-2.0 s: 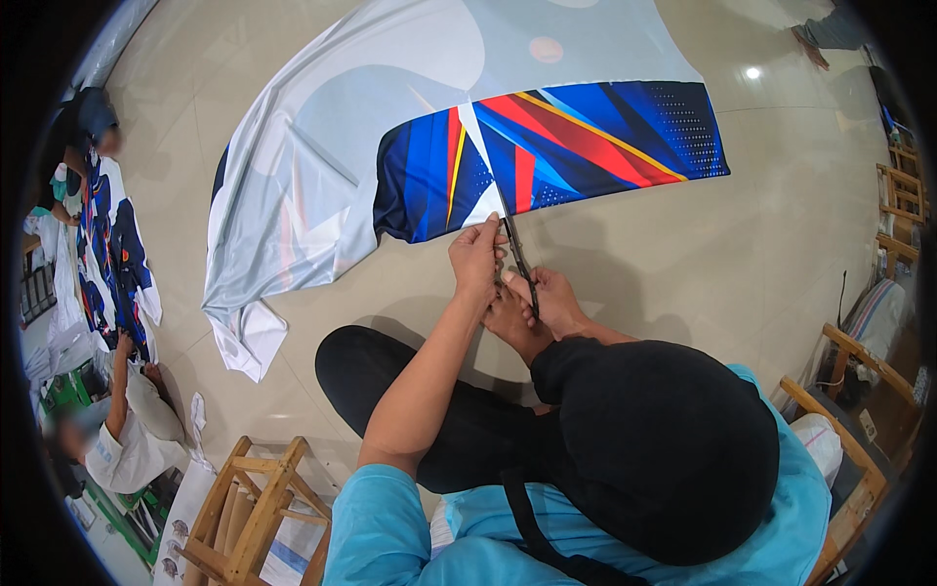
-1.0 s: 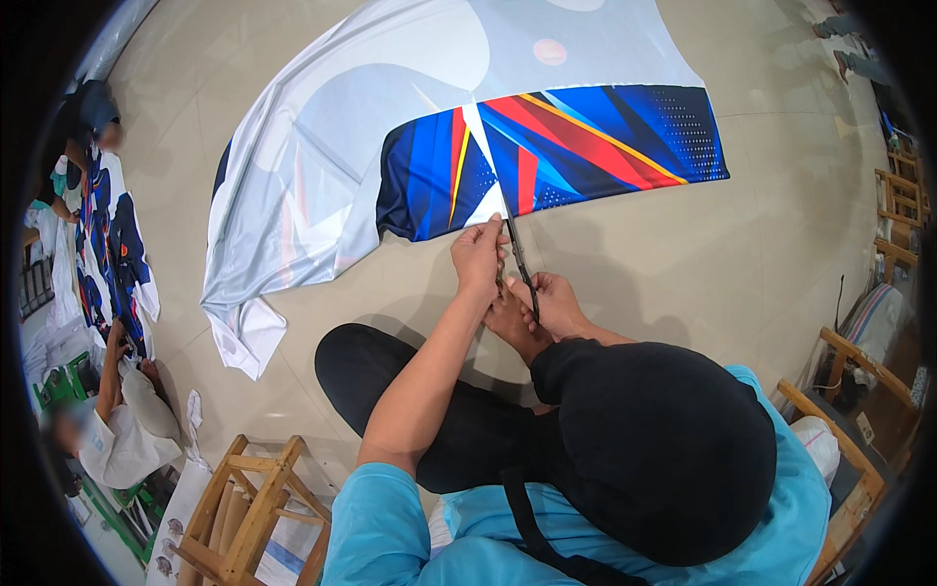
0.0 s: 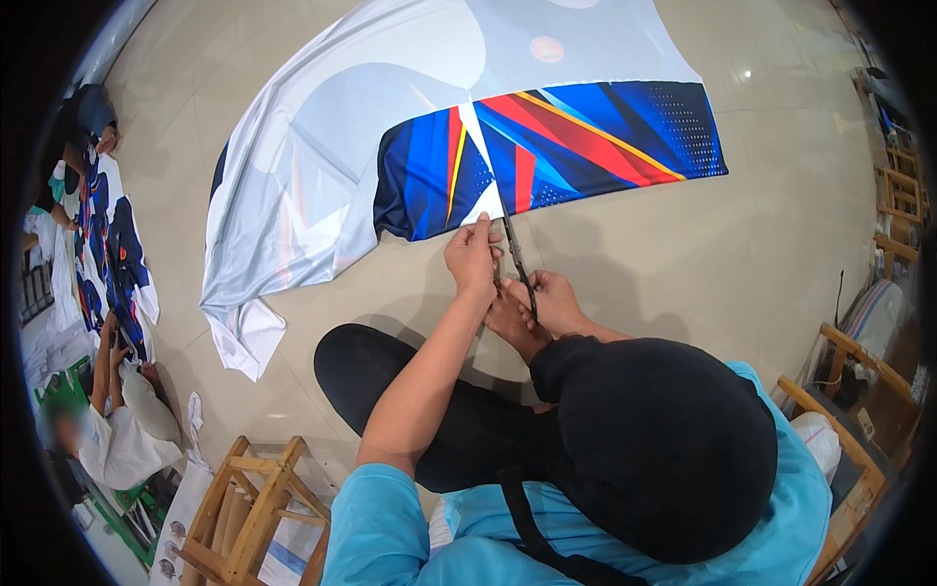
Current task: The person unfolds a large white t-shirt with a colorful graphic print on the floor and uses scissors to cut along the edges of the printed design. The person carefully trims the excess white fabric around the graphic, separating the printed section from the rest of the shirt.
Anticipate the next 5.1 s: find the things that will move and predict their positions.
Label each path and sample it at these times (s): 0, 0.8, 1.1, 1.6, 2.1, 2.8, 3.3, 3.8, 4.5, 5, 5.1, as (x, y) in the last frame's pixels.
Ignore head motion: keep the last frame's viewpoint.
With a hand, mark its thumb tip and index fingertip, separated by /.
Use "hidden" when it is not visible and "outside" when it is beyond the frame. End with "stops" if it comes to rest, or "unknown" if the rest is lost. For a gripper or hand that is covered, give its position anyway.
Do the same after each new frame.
large black scissors: (515, 248) (513, 243) (514, 242) (512, 236) (513, 234) (508, 220) (507, 219) (507, 216) (507, 209) (504, 202) (503, 199)
right hand: (506, 279)/(522, 295) (502, 266)/(518, 283) (503, 268)/(520, 285) (500, 255)/(517, 270) (499, 253)/(516, 268) (497, 238)/(516, 257) (496, 235)/(513, 254) (495, 236)/(515, 254) (493, 223)/(514, 243) stops

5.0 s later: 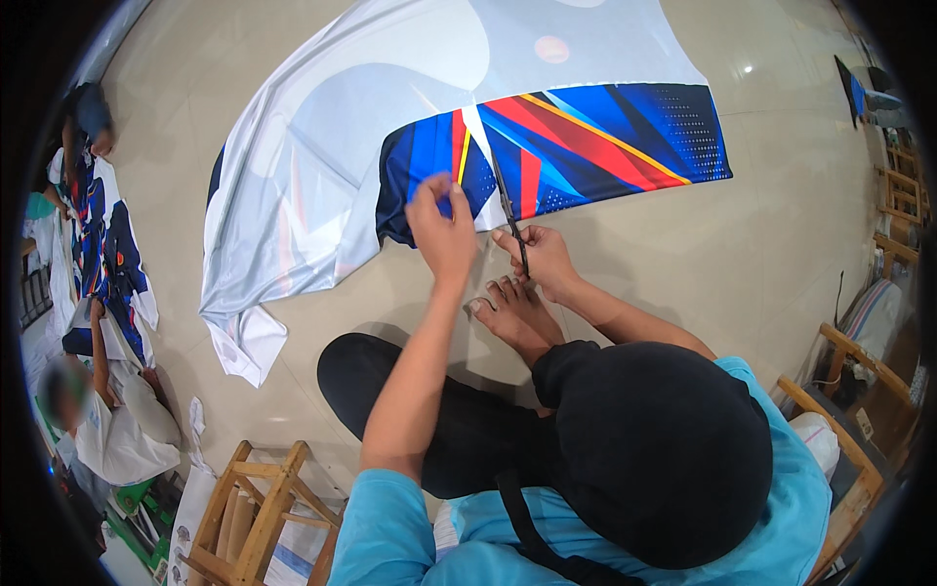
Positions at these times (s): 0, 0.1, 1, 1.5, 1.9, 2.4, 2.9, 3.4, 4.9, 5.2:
large black scissors: (508, 208) (507, 205) (505, 202) (505, 194) (505, 192) (503, 188) (501, 182) (501, 181) (498, 173) (497, 169)
left hand: (458, 187)/(448, 184) (441, 159)/(419, 141) (430, 116)/(423, 113) (460, 139)/(451, 121) (460, 141)/(455, 119) (470, 143)/(463, 114) stops
right hand: (496, 232)/(516, 249) (495, 229)/(515, 247) (493, 227)/(514, 245) (492, 215)/(517, 236) (490, 215)/(515, 233) (490, 211)/(514, 228) (489, 205)/(513, 221) (488, 205)/(513, 222) (484, 198)/(509, 214) (484, 191)/(508, 209)

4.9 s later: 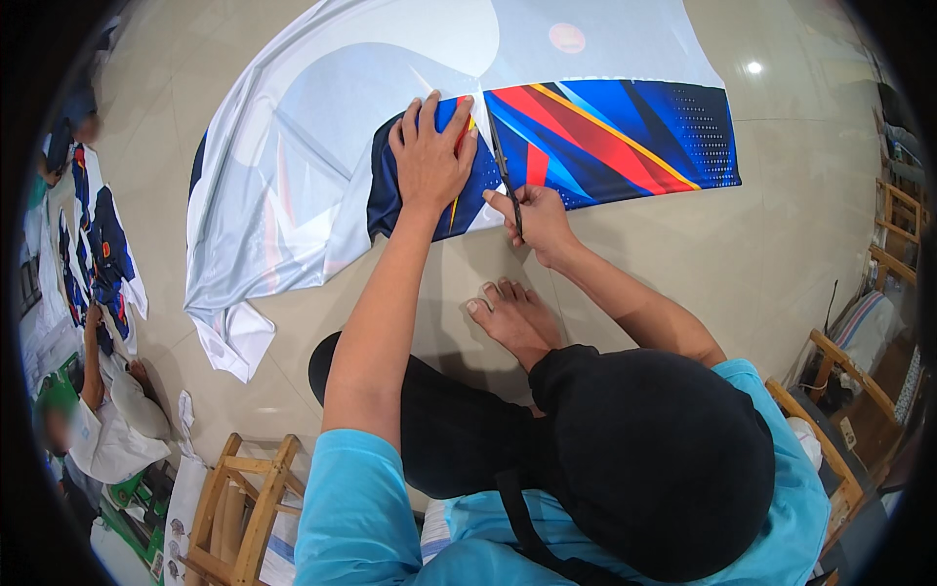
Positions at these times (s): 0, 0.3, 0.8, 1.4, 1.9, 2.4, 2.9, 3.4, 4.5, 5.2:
large black scissors: (502, 166) (501, 162) (503, 160) (504, 156) (503, 151) (502, 142) (502, 141) (504, 138) (505, 162) (601, 158)
white shirt fabric with colorful print: hidden (433, 129) (433, 130) (434, 130) hidden hidden hidden hidden (467, 56) (451, 64)
right hand: (486, 193)/(512, 210) (486, 185)/(511, 205) (485, 183)/(511, 202) (487, 180)/(514, 199) (485, 174)/(514, 191) (485, 164)/(514, 183) (486, 166)/(514, 181) (488, 161)/(513, 178) (499, 189)/(528, 204) (620, 192)/(626, 177)

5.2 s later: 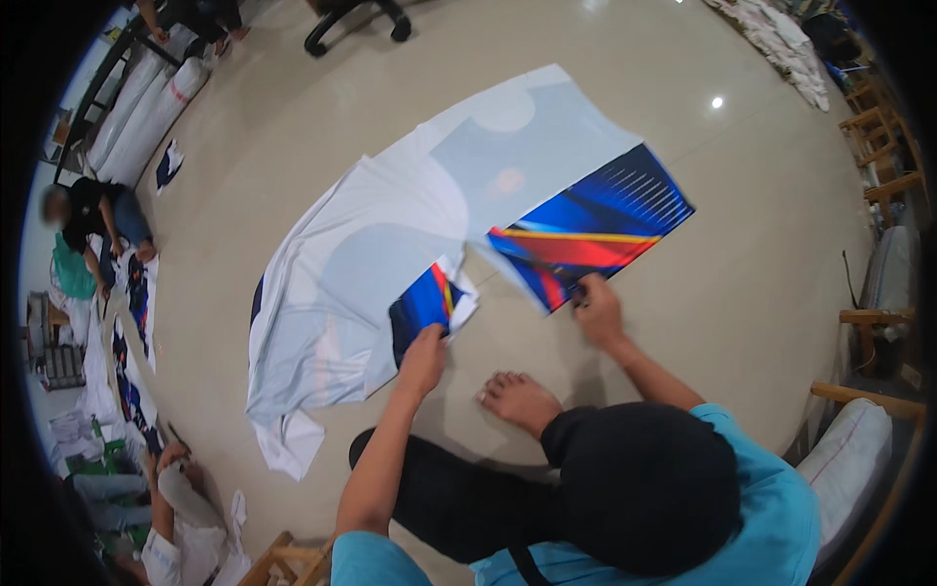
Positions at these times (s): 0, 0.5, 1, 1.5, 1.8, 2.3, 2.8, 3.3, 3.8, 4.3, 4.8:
large black scissors: (556, 275) (657, 261) (576, 352) (566, 348) (560, 342) (555, 340) (556, 336) (558, 335) (561, 332) (564, 331) (562, 318)
white shirt fabric with colorful print: (429, 234) (487, 284) (492, 291) (495, 294) (494, 285) stops
left hand: (442, 341)/(439, 332) (503, 340)/(489, 314) (476, 359)/(423, 335) (512, 340)/(491, 328) (531, 338)/(523, 327) stops
right hand: (579, 298)/(580, 284) (657, 296)/(669, 287) (576, 379)/(588, 385) (565, 374)/(575, 390) (556, 364)/(565, 381) (545, 358)/(555, 375) (544, 354)/(554, 371) (546, 356)/(561, 369) (554, 358)/(568, 369) (558, 358)/(572, 368) (556, 345)/(572, 355)

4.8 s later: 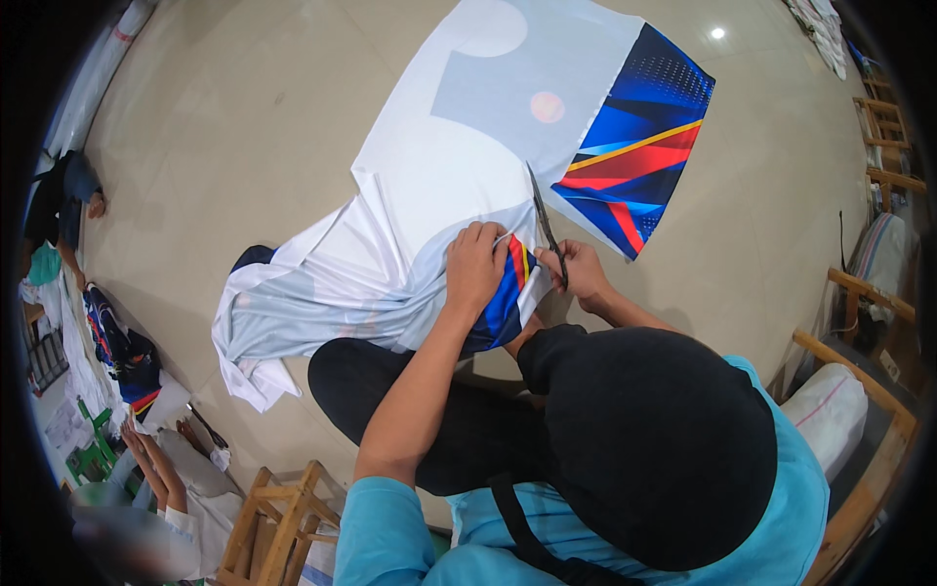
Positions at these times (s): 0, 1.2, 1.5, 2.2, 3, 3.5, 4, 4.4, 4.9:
large black scissors: (545, 221) (558, 211) (560, 208) (556, 197) (557, 194) (547, 177) (548, 174) (545, 169) (543, 163)
right hand: (536, 251)/(554, 263) (561, 247)/(578, 251) (566, 245)/(582, 247) (560, 231)/(579, 233) (565, 227)/(588, 228) (557, 213)/(582, 213) (564, 211)/(586, 208) (561, 203)/(585, 201) (558, 196)/(579, 194)

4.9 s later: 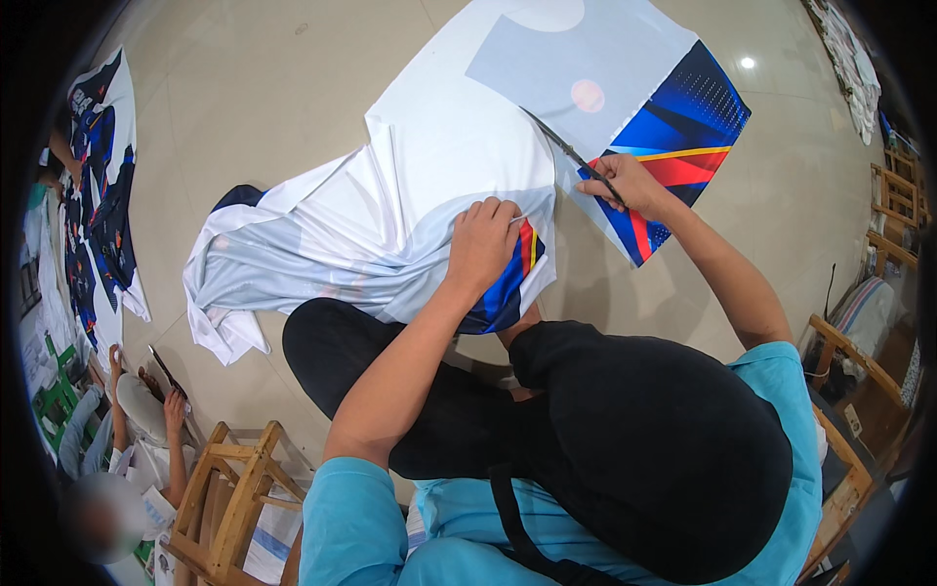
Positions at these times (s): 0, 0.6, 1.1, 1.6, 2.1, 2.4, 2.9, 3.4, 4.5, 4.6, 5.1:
large black scissors: (570, 151) (570, 149) (562, 140) (555, 134) (554, 131) (548, 124) (546, 124) (538, 116) (527, 108) (527, 108) (520, 103)
right hand: (578, 188)/(598, 190) (581, 185)/(597, 186) (574, 177)/(594, 179) (570, 169)/(592, 173) (569, 166)/(592, 169) (563, 159)/(586, 162) (561, 158)/(586, 159) (555, 150)/(579, 153) (544, 143)/(574, 140) (543, 142)/(574, 141) (536, 136)/(565, 136)

